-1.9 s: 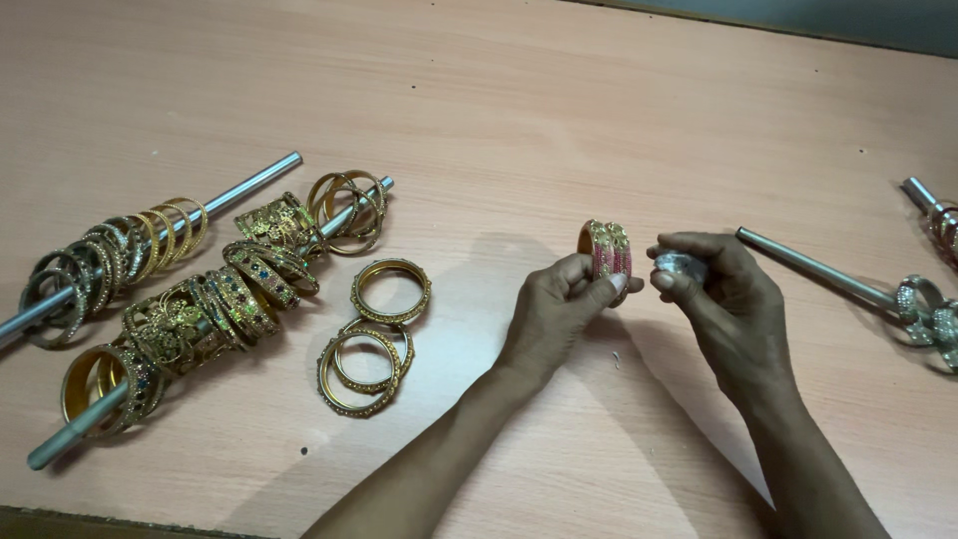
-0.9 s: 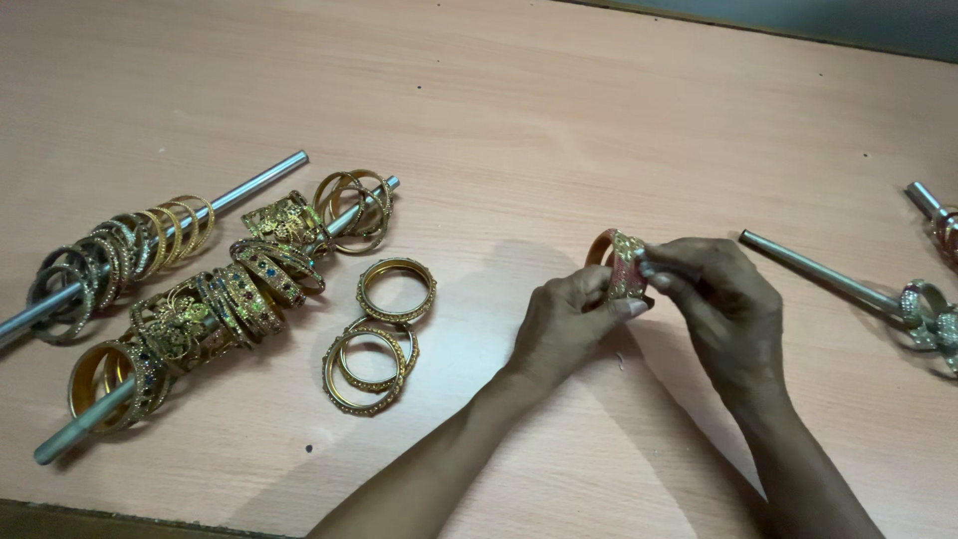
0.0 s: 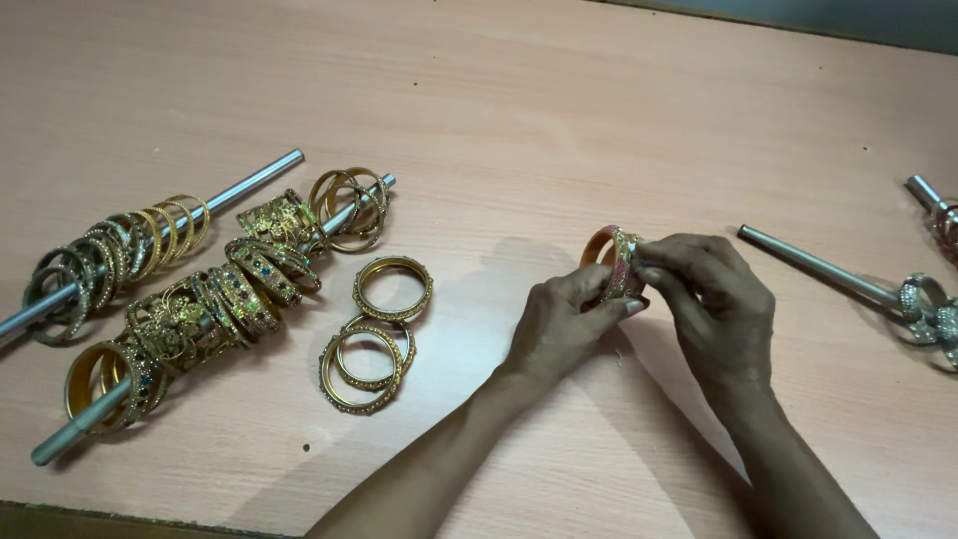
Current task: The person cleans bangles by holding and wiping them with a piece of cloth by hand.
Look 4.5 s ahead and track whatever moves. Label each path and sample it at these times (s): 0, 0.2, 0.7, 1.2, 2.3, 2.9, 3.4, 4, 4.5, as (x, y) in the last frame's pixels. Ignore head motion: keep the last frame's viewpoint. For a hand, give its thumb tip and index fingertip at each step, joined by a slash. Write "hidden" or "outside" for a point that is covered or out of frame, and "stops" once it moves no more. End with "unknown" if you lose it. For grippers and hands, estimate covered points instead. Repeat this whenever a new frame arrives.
small white cloth: hidden hidden (613, 264) (622, 266) (626, 265) (628, 263) (632, 254) (655, 248) (655, 250)
left hand: (643, 299)/(635, 293) (626, 290)/(621, 280) (635, 290)/(629, 289) (640, 302)/(628, 293) (638, 307)/(620, 312) (641, 306)/(632, 300) (644, 314)/(626, 315) (639, 310)/(615, 311) (643, 309)/(616, 310)
right hand: (648, 271)/(642, 249) (635, 287)/(629, 262) (635, 281)/(632, 253) (636, 275)/(632, 248) (640, 280)/(637, 255) (640, 279)/(640, 253) (641, 273)/(640, 251) (661, 260)/(661, 237) (660, 262)/(659, 240)

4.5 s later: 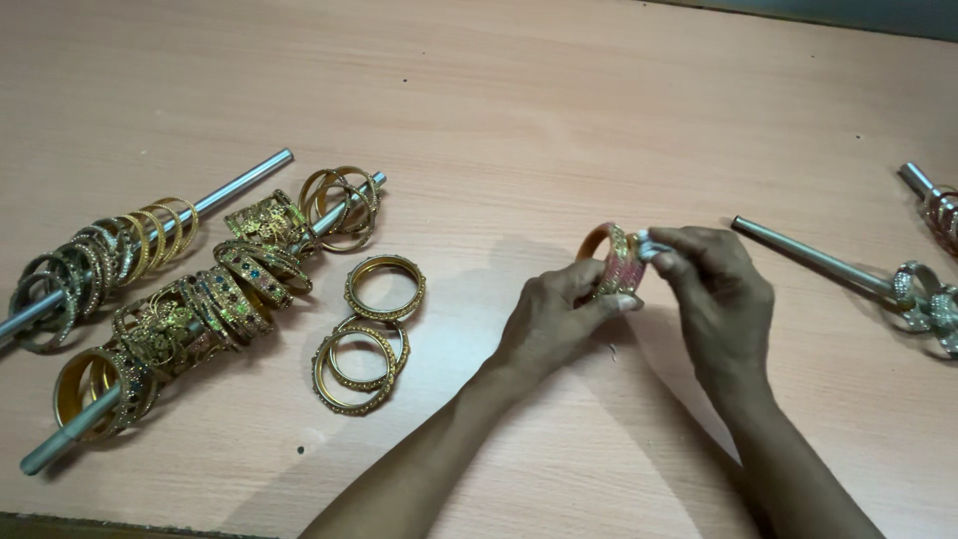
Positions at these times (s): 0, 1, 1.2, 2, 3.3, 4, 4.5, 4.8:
pair of pink and gold bangles: (614, 258) (630, 248) (647, 250) (600, 270) (598, 271) (602, 271) stops
small white cloth: (650, 244) hidden hidden (646, 288) (643, 272) (614, 283) (605, 286) (692, 245)
left hand: (638, 304)/(612, 305) (629, 308)/(626, 292) (638, 300)/(604, 229) (629, 325)/(610, 220) (635, 319)/(609, 222) (639, 331)/(616, 235) (635, 321)/(611, 220) (636, 312)/(606, 214)
right hand: (655, 255)/(653, 233) (641, 273)/(632, 275) (648, 274)/(645, 279) (646, 296)/(635, 297) (637, 288)/(630, 245) (622, 294)/(613, 266) (614, 298)/(610, 275) (687, 250)/(680, 230)

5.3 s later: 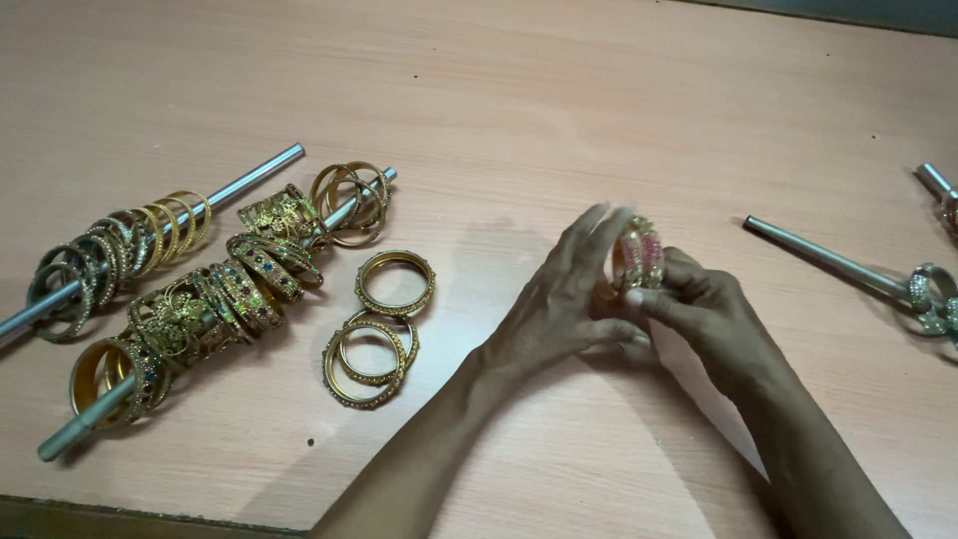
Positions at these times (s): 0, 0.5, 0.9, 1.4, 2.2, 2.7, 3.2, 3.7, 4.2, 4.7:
pair of pink and gold bangles: (636, 259) (631, 246) (620, 241) (622, 249) (620, 245) (622, 247) (617, 255) (617, 249) (620, 244) (628, 259)
small white cloth: hidden hidden hidden (652, 251) (655, 248) (691, 234) (639, 258) (613, 273) (629, 265) (658, 242)
left hand: (646, 342)/(628, 209) (646, 287)/(642, 263) (624, 265)/(619, 265) (643, 284)/(631, 283) (638, 277)/(630, 274) (639, 286)/(624, 285) (646, 302)/(641, 288) (632, 293)/(625, 290) (638, 288)/(625, 288) (646, 300)/(629, 286)
right hand: (632, 301)/(619, 292) (629, 295)/(619, 276) (643, 293)/(630, 262) (652, 264)/(651, 241) (653, 262)/(653, 241) (680, 250)/(680, 228) (641, 270)/(637, 246) (629, 279)/(625, 257) (637, 274)/(637, 253) (654, 255)/(656, 234)

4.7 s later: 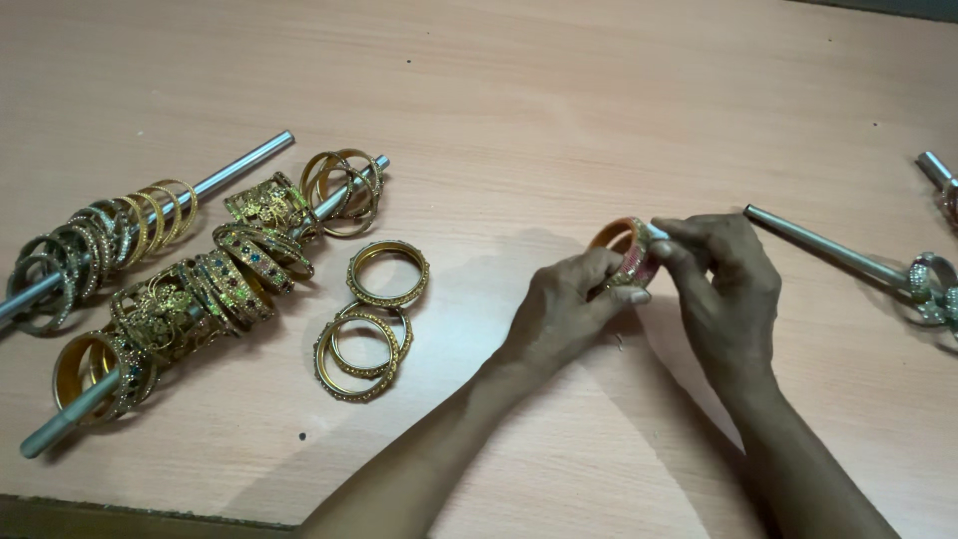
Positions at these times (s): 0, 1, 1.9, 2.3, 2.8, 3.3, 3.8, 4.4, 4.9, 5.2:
pair of pink and gold bangles: (626, 252) (640, 264) (630, 254) (615, 239) (616, 236) (598, 239) (607, 244) (603, 237) (606, 235) (607, 254)
small white cloth: (657, 234) (672, 220) (684, 217) (676, 222) (666, 228) (657, 233) (621, 257) (623, 254) stops
left hand: (644, 293)/(627, 278) (638, 306)/(638, 291) (634, 289)/(630, 268) (613, 286)/(613, 267) (631, 282)/(638, 243) (618, 269)/(609, 253) (620, 294)/(609, 283) (617, 295)/(610, 287) (611, 291)/(612, 278) (629, 304)/(618, 297)
right hand: (652, 247)/(655, 226) (670, 230)/(666, 216) (674, 227)/(673, 213) (630, 258)/(617, 270) (614, 287)/(610, 273) (660, 245)/(654, 207) (631, 262)/(621, 239) (617, 272)/(610, 253) (623, 270)/(613, 250) (639, 259)/(627, 239)

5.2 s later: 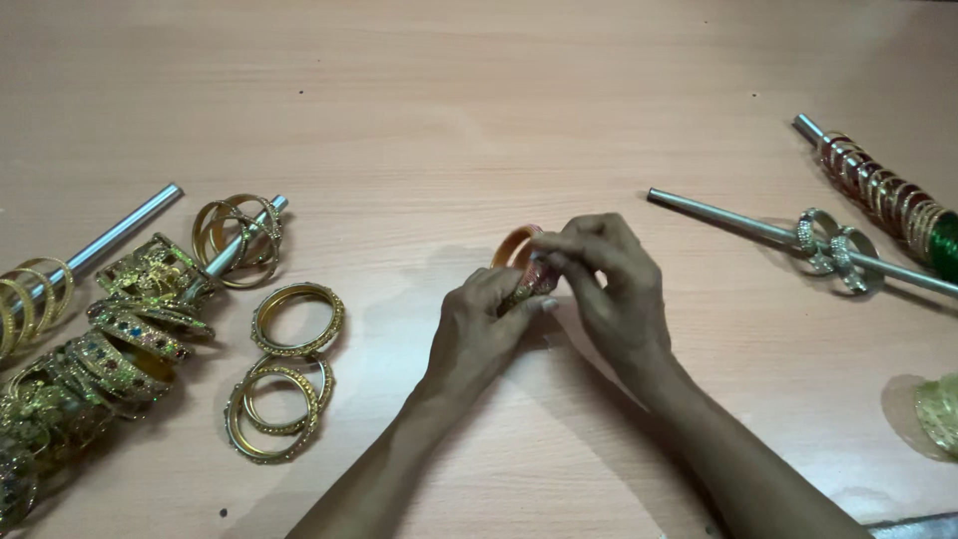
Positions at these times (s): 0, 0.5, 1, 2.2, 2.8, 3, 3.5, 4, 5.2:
pair of pink and gold bangles: (524, 259) (527, 256) (527, 244) (519, 253) (508, 239) (520, 255) (524, 252) stops
small white cloth: (537, 255) (538, 240) hidden hidden (591, 239) (575, 236) (567, 243) stops
left hand: (552, 305)/(542, 300) (563, 306)/(551, 301) (558, 300)/(556, 282) (519, 252)/(537, 268) (530, 261)/(536, 248) (547, 278)/(541, 248) (551, 292)/(547, 279) stops
right hand: (551, 261)/(536, 244) (559, 264)/(543, 243) (560, 269)/(539, 252) (554, 266)/(540, 252) (577, 246)/(575, 221) (574, 242)/(564, 218) (566, 248)/(554, 221) stops

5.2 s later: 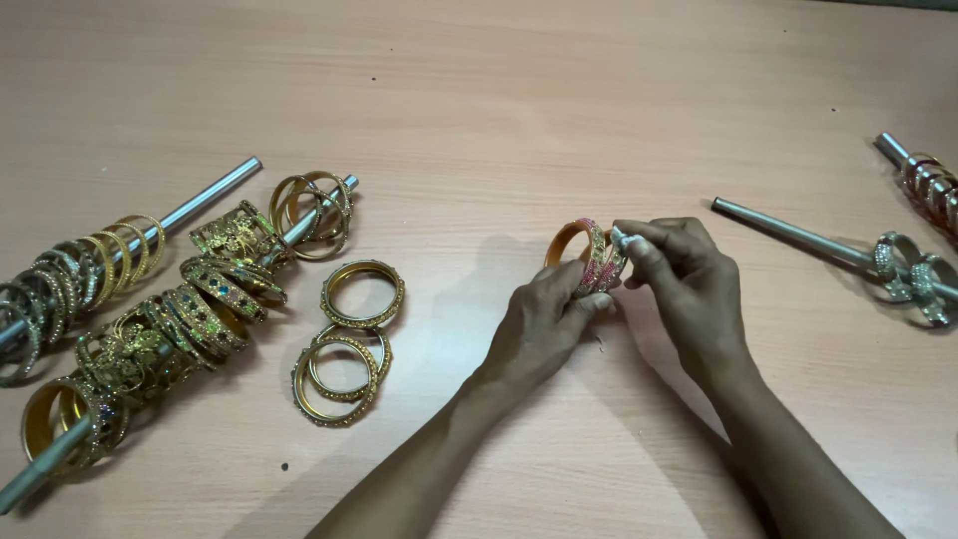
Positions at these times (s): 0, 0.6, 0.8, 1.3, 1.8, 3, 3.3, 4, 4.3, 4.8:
pair of pink and gold bangles: (587, 255) (578, 256) (580, 259) (574, 259) (581, 265) (503, 220) (465, 223) (473, 225) (476, 239) (476, 239)
small white cloth: (624, 240) (612, 246) (618, 246) (609, 256) (615, 244) (635, 227) (664, 237) hidden hidden hidden
steel rod with two silver bangles: (903, 275) (903, 275) (903, 275) (903, 275) (903, 275) (903, 275) (903, 275) (890, 278) (885, 278) (846, 304)
left hand: (606, 297)/(599, 278) (603, 295)/(596, 280) (605, 296)/(599, 283) (607, 291)/(598, 275) (600, 307)/(591, 297) (511, 253)/(522, 243) (493, 260)/(479, 230) (506, 260)/(483, 228) (554, 291)/(542, 249) (778, 310)/(824, 261)
right hand: (628, 244)/(617, 224) (620, 256)/(609, 230) (622, 255)/(613, 232) (617, 262)/(605, 238) (621, 255)/(609, 232) (654, 228)/(633, 224) (679, 215)/(661, 228) (869, 287)/(933, 273) (846, 297)/(891, 285) (856, 342)/(865, 325)

